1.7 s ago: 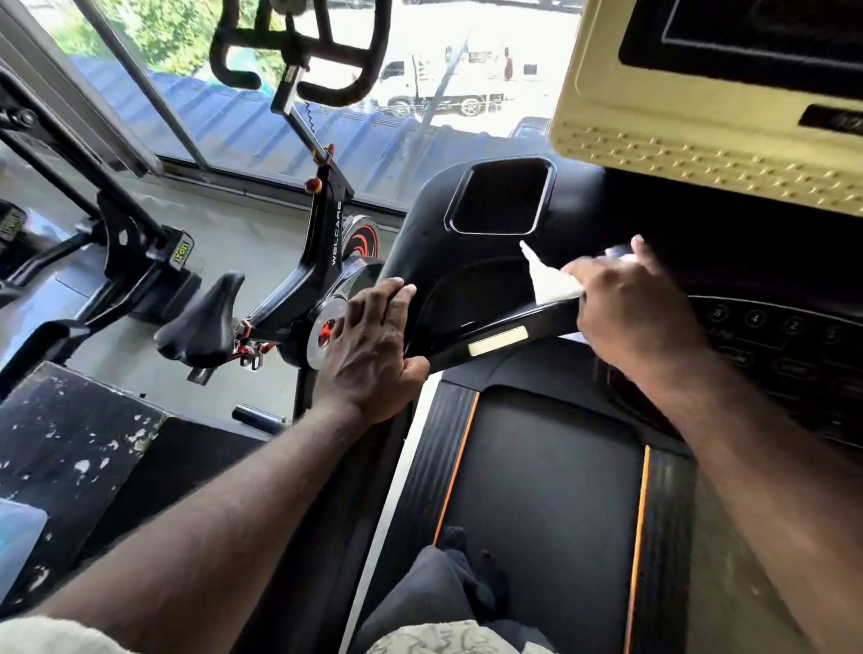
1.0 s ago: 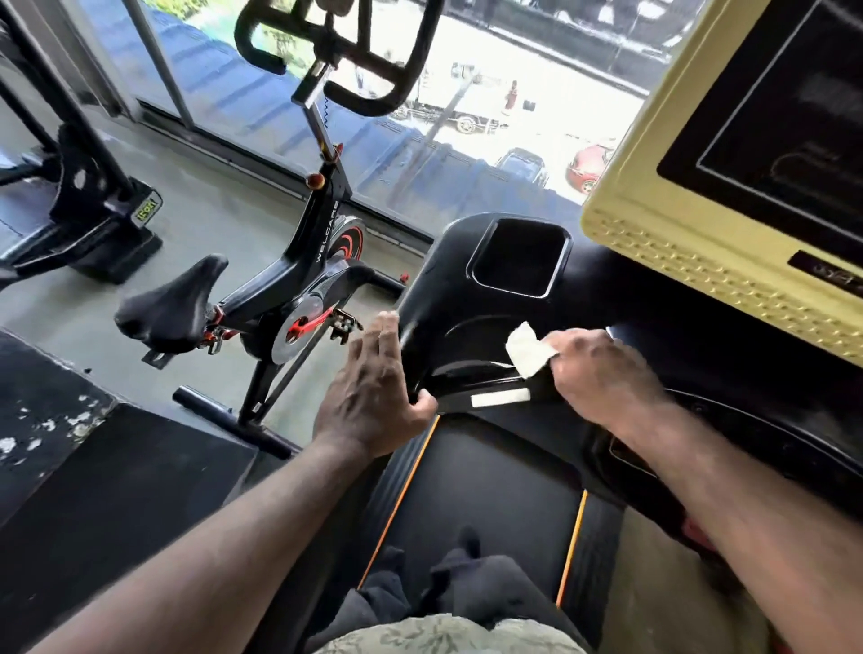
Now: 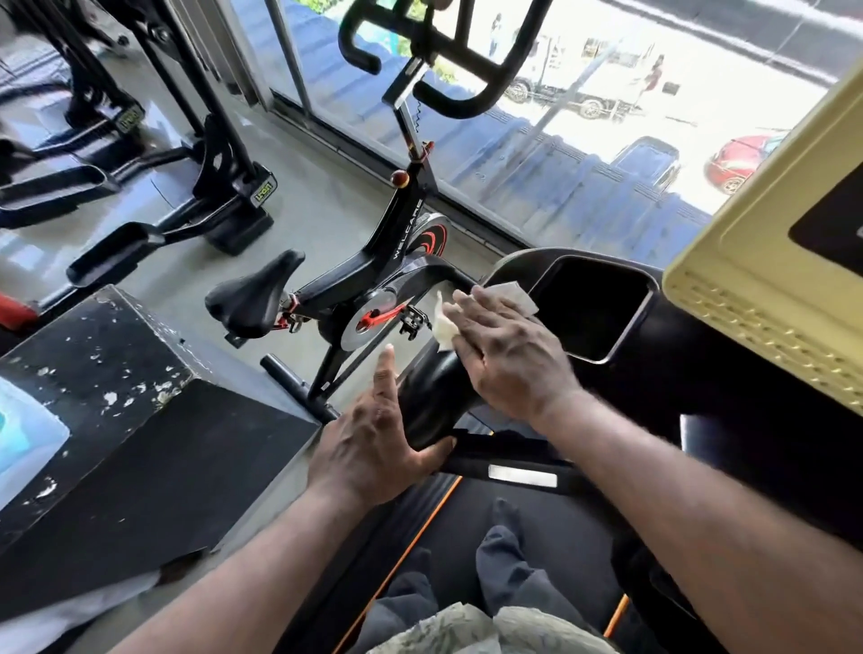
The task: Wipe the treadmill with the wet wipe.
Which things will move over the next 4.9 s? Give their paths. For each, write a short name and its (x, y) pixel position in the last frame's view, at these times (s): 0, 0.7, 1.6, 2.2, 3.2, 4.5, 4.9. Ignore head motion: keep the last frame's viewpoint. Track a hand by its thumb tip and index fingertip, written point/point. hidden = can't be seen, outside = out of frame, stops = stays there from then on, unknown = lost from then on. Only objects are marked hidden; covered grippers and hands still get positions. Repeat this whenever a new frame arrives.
white wet wipe: (479, 313) (639, 486) (696, 504) (740, 515) outside outside outside
left hand: (455, 442)/(382, 337) (533, 534)/(559, 438) (640, 542)/(602, 462) (618, 523)/(602, 457) (764, 522)/(775, 479) (767, 535)/(775, 472) (774, 545)/(766, 473)
right hand: (456, 340)/(449, 307) (668, 525)/(638, 481) (691, 522)/(726, 478) (632, 540)/(757, 507) (740, 603)/outside outside outside

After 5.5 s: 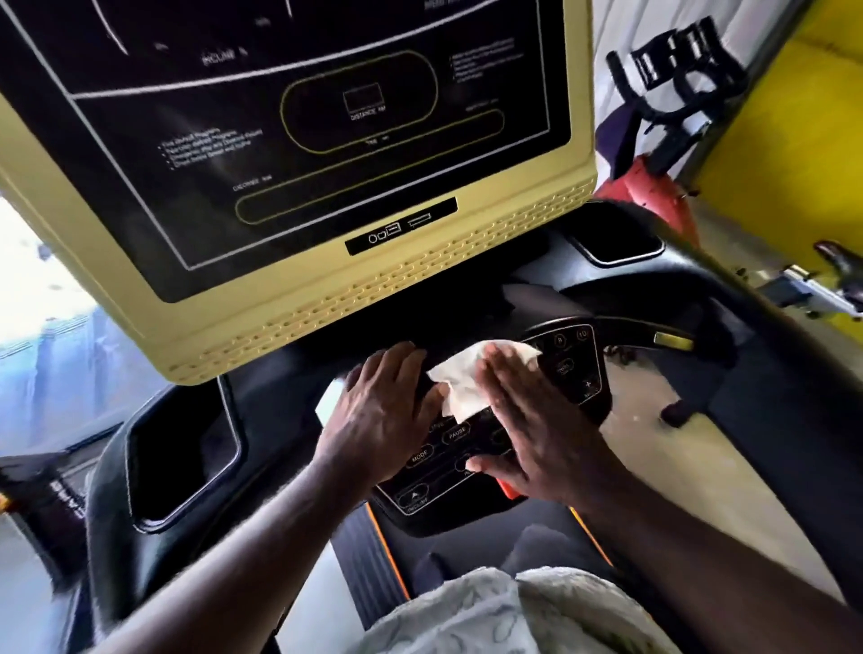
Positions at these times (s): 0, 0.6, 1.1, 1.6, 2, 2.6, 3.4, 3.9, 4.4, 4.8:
white wet wipe: (475, 373) (538, 350) (566, 429) (569, 425) (582, 418) (582, 367) (423, 501) (500, 473) (416, 480) (345, 440)
left hand: (440, 386)/(417, 352) (442, 390)/(416, 354) (450, 400)/(427, 346) (448, 402)/(425, 347) (448, 403)/(427, 346) (446, 402)/(423, 348) (411, 388)/(414, 352) (408, 394)/(405, 360) (366, 534)/(314, 455) (347, 533)/(321, 469)
right hand: (469, 447)/(489, 361) (518, 414)/(553, 340) (576, 430)/(571, 404) (580, 433)/(572, 411) (584, 434)/(578, 405) (591, 386)/(577, 355) (437, 552)/(403, 519) (504, 519)/(482, 474) (435, 581)/(403, 479) (328, 558)/(334, 447)

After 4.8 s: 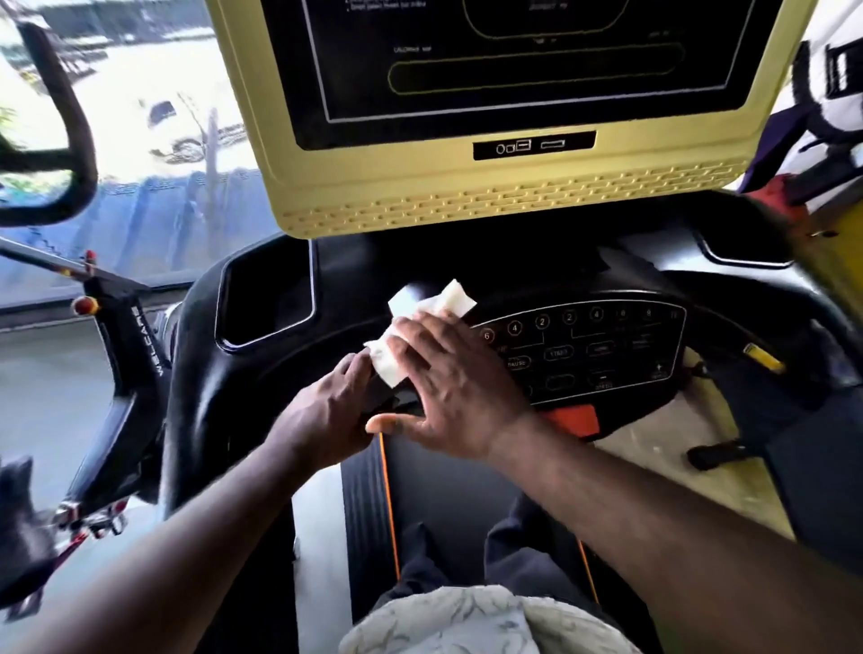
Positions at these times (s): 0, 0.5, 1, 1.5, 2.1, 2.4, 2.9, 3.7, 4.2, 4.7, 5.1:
white wet wipe: (415, 330) (404, 290) (452, 413) (545, 318) (616, 247) (660, 273) (591, 233) (512, 278) (595, 8) outside outside
left hand: (389, 414)/(380, 354) (399, 408)/(380, 347) (389, 383)/(384, 322) (478, 320)/(468, 283) (509, 276)/(489, 269) (531, 270)/(507, 253) (496, 269)/(481, 267) (463, 279)/(464, 248) (568, 7)/(549, 29) outside outside
right hand: (375, 422)/(401, 335) (364, 335)/(393, 284) (422, 498)/(447, 414) (534, 366)/(572, 298) (594, 253)/(586, 245) (650, 285)/(643, 293) (568, 248)/(553, 224) (527, 257)/(508, 258) (636, 2)/(607, 1) outside outside

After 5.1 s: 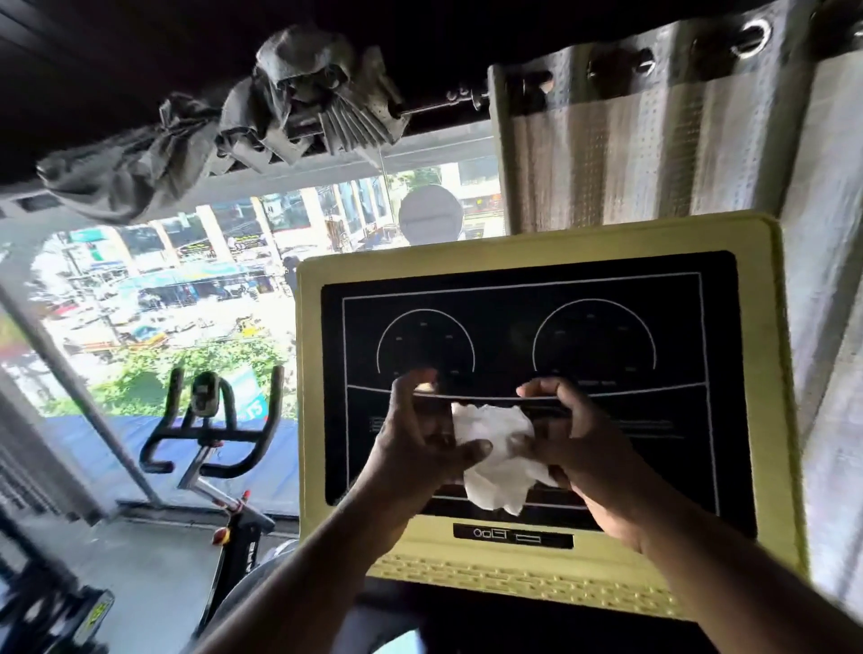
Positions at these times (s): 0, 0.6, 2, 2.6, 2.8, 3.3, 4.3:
white wet wipe: (496, 456) (418, 363) (332, 264) (318, 264) (376, 253) (456, 239) (580, 231)
left hand: (484, 453)/(451, 385) (380, 355)/(376, 358) (304, 327)/(279, 293) (307, 341)/(290, 308) (319, 348)/(293, 310) (331, 324)/(313, 279) (448, 294)/(435, 243)
right hand: (507, 448)/(512, 405) (401, 361)/(415, 344) (351, 282)/(324, 252) (358, 290)/(323, 261) (387, 296)/(353, 253) (453, 286)/(441, 237) (525, 300)/(574, 229)

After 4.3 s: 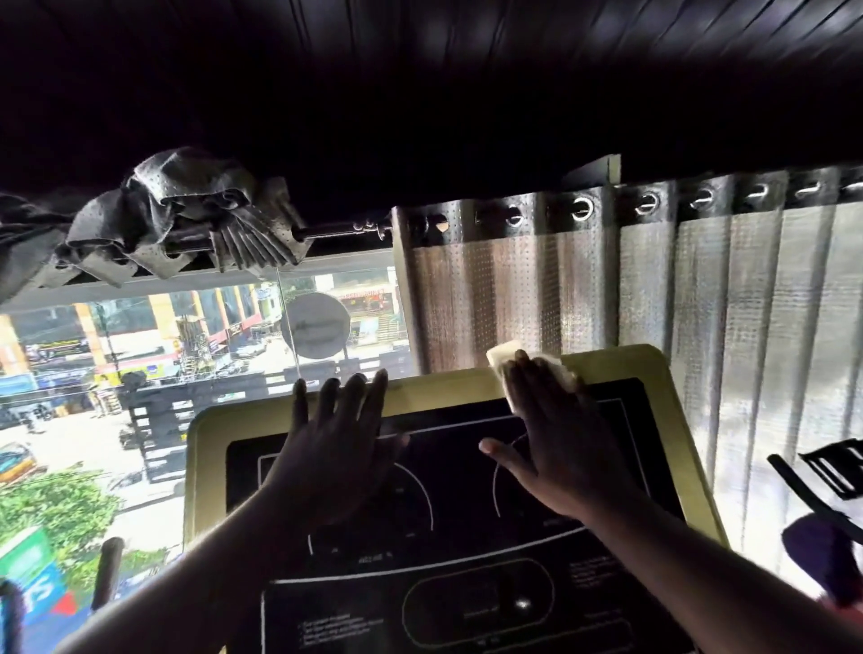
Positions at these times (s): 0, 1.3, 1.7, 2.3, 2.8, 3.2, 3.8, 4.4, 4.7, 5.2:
white wet wipe: (526, 369) (688, 438) (682, 402) (694, 468) (697, 514) (707, 564) outside outside outside outside
left hand: (398, 441)/(373, 381) (602, 430)/(550, 353) (605, 435)/(547, 358) (603, 434)/(544, 358) (602, 434)/(549, 355) (605, 492)/(559, 416) outside/(581, 614) outside outside outside
right hand: (484, 442)/(516, 366) (652, 527)/(678, 431) (642, 502)/(673, 411) (658, 523)/(679, 447) (705, 558)/(690, 512) (722, 615)/(707, 561) outside outside outside outside

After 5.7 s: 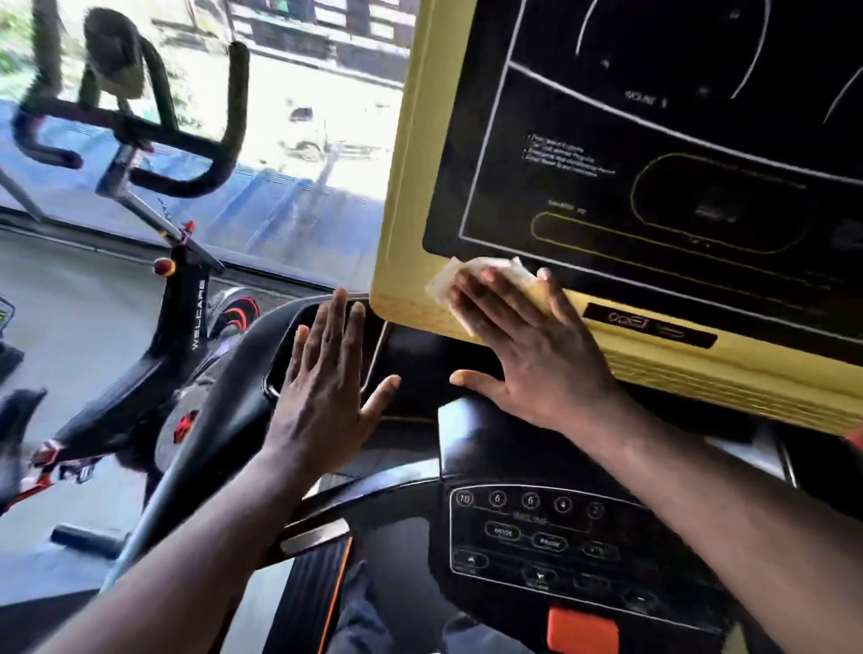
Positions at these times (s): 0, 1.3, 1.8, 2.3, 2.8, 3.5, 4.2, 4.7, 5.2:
white wet wipe: (479, 286) (438, 144) (452, 15) outside outside (455, 325) (665, 370) (809, 410) (849, 432)
left hand: (387, 382)/(350, 309) (362, 273)/(341, 221) (409, 202)/(385, 124) (435, 149)/(399, 37) (427, 180)/(398, 69) (361, 281)/(376, 230) (483, 341)/(503, 278) (604, 386)/(642, 324) (700, 392)/(753, 332)
right hand: (464, 372)/(467, 288) (402, 253)/(432, 148) (421, 146)/outside outside (483, 27)/outside (459, 397)/(454, 320) (630, 425)/(638, 357) (787, 469)/(799, 404) (823, 484)/(852, 427)

